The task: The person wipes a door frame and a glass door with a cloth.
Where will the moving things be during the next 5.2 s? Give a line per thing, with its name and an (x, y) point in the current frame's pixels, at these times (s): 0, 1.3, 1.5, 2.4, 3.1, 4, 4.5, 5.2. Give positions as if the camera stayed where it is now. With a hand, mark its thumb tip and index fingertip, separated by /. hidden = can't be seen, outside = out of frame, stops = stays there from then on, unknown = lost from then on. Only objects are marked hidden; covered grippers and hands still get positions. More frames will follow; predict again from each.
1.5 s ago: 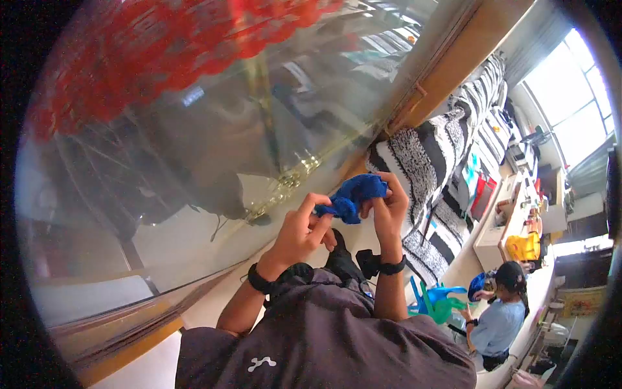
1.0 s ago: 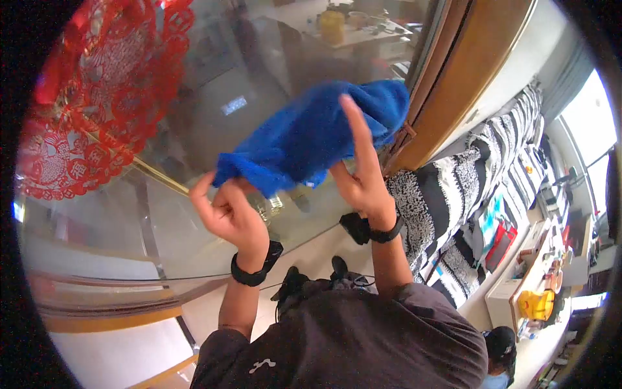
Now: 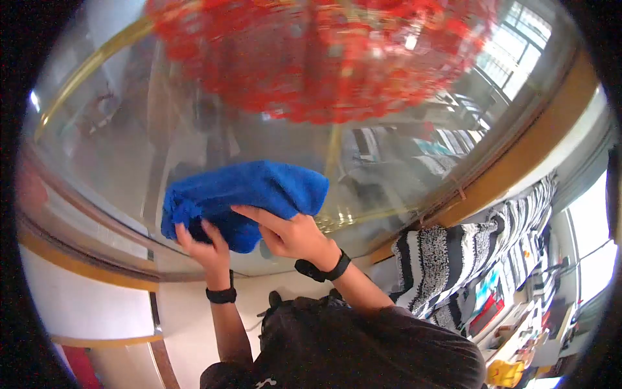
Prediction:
blue cloth: (245, 196) (230, 206) (263, 195) (377, 189) (384, 190) (381, 190) (389, 194) (390, 193)
left hand: (204, 222)/(176, 220) (203, 220)/(174, 211) (230, 214)/(194, 204) (348, 198)/(334, 181) (364, 205)/(355, 179) (361, 204)/(352, 180) (359, 204)/(353, 181) (360, 213)/(351, 192)
right hand: (269, 230)/(241, 213) (240, 226)/(224, 213) (271, 222)/(258, 206) (390, 212)/(393, 197) (390, 219)/(397, 197) (384, 218)/(392, 196) (397, 219)/(410, 201) (396, 223)/(408, 203)

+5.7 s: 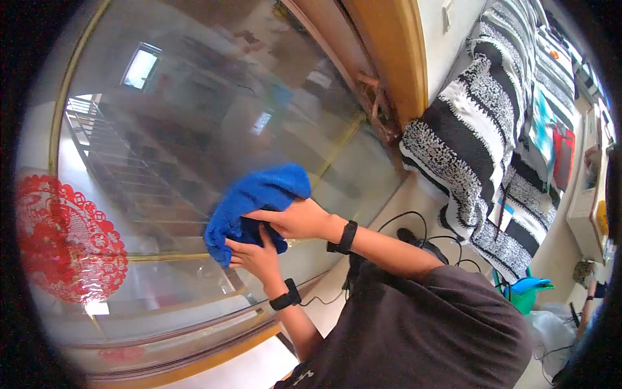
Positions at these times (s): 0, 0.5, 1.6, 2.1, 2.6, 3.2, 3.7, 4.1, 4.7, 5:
blue cloth: (251, 202) (253, 203) (257, 204) (260, 202) (264, 205) (270, 211) (276, 215) (265, 225) (212, 213) (178, 119)
left hand: (263, 226)/(222, 240) (262, 228)/(220, 240) (262, 228)/(226, 239) (262, 229)/(227, 238) (270, 230)/(238, 236) (273, 231)/(243, 234) (277, 231)/(260, 230) (268, 240)/(247, 241) (219, 237)/(193, 242) (192, 165)/(155, 188)
right hand: (272, 220)/(245, 214) (269, 219)/(245, 213) (268, 222)/(248, 214) (270, 227)/(249, 218) (281, 225)/(257, 217) (287, 224)/(269, 214) (286, 223)/(278, 214) (283, 227)/(274, 218) (230, 219)/(215, 217) (189, 148)/(162, 140)

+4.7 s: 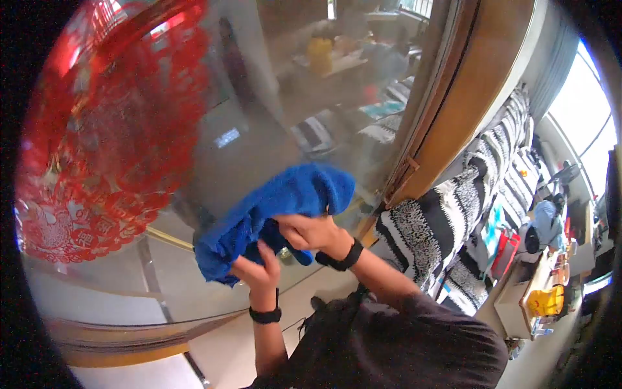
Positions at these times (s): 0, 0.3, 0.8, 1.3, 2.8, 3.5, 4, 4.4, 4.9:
blue cloth: (268, 212) (337, 109) (362, 151) (319, 201) (215, 275) (97, 306) (78, 317) (121, 325) (138, 332)
left hand: (264, 240)/(225, 234) (322, 158)/(270, 153) (352, 168)/(336, 156) (312, 208)/(299, 196) (215, 288)/(197, 277) (106, 305)/(95, 298) (87, 326)/(83, 325) (122, 333)/(119, 329) (133, 338)/(131, 336)
right hand: (286, 226)/(272, 217) (343, 144)/(324, 115) (371, 165)/(367, 148) (327, 229)/(318, 208) (229, 302)/(216, 278) (107, 332)/(87, 325) (87, 343)/(74, 339) (130, 338)/(119, 335) (150, 333)/(138, 326)

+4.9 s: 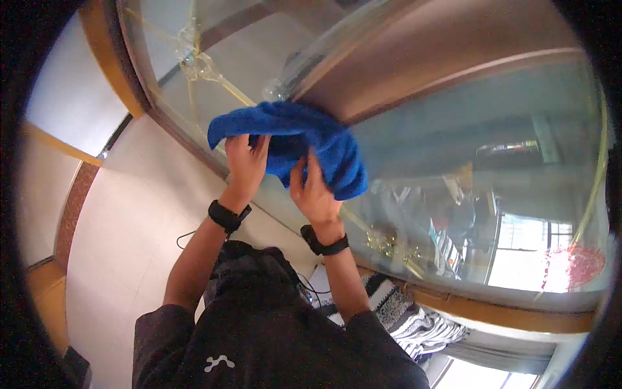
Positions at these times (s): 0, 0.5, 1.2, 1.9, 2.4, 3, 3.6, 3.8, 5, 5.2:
blue cloth: (295, 141) (400, 197) (454, 258) (470, 288) (403, 273) (387, 296) (349, 302) (341, 310) outside outside
left hand: (270, 126)/(268, 119) (360, 208)/(366, 192) (425, 261)/(434, 251) (455, 288)/(459, 284) (395, 275)/(401, 272) (392, 281)/(390, 282) (360, 289)/(366, 284) (352, 301)/(358, 298) outside outside
right hand: (303, 166)/(312, 143) (402, 209)/(426, 195) (458, 276)/(467, 267) (471, 294)/(478, 296) (405, 274)/(407, 277) (393, 301)/(393, 299) (338, 318)/(342, 318) (329, 331)/(331, 325) outside outside

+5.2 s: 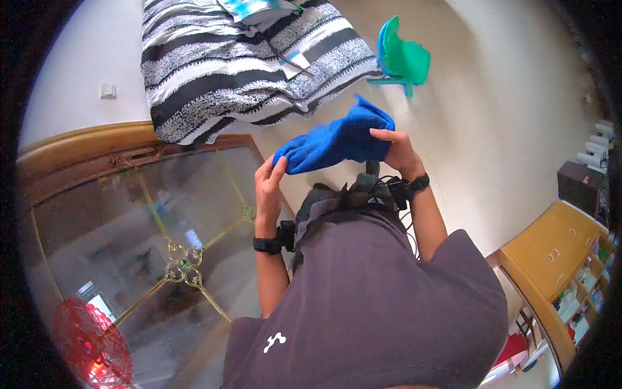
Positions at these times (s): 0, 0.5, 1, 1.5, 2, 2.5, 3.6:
blue cloth: (336, 142) (307, 146) (225, 172) (183, 191) (183, 179) (186, 194) (108, 274)
left hand: (284, 158)/(292, 150) (268, 146)/(272, 145) (202, 209)/(207, 211) (188, 232)/(197, 237) (183, 217)/(191, 218) (191, 232)/(199, 231) (126, 298)/(123, 310)
right hand: (373, 132)/(356, 125) (337, 129)/(323, 115) (244, 144)/(248, 140) (182, 159)/(189, 151) (183, 150)/(188, 141) (184, 161)/(189, 152) (98, 232)/(93, 229)

